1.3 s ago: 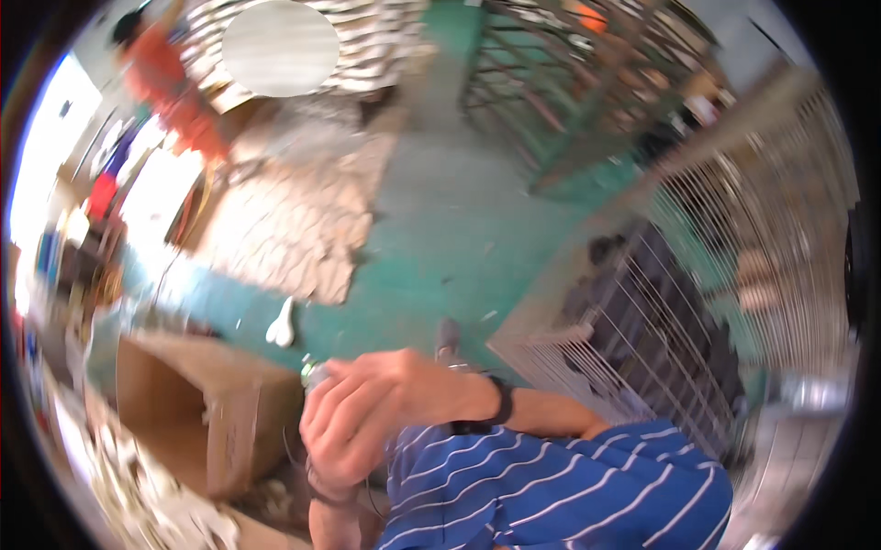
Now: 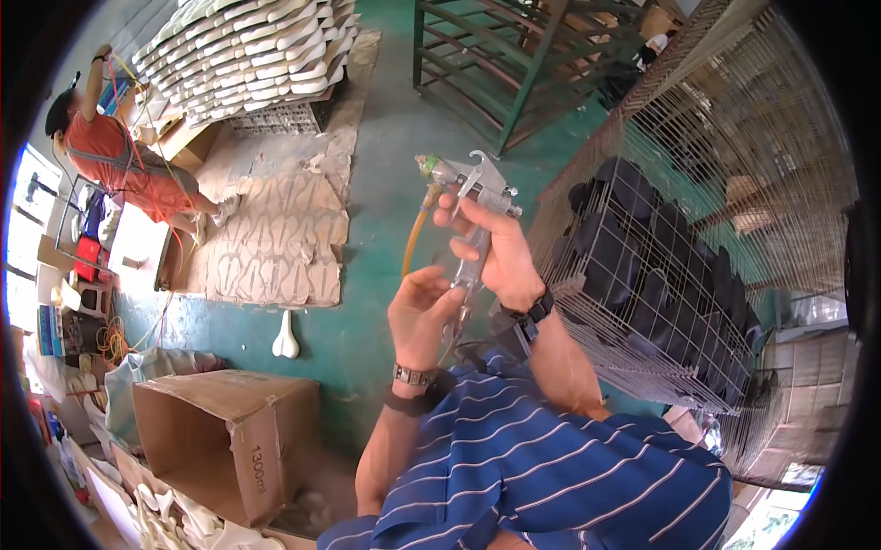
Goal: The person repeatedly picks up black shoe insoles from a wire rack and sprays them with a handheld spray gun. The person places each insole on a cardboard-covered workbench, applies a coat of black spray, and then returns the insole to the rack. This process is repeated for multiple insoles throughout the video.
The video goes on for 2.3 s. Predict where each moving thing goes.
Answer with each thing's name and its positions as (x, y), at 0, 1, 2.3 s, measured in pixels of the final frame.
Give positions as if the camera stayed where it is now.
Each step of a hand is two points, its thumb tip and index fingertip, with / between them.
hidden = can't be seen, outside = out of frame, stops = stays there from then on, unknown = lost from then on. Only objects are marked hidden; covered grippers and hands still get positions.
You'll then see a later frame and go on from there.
silver spray gun with hose: (475, 197) (495, 131) (457, 84)
left hand: (457, 291)/(443, 271) (472, 187)/(461, 177) (453, 97)/(441, 110)
right hand: (469, 201)/(454, 188) (491, 125)/(481, 118) (534, 326)/(542, 321)

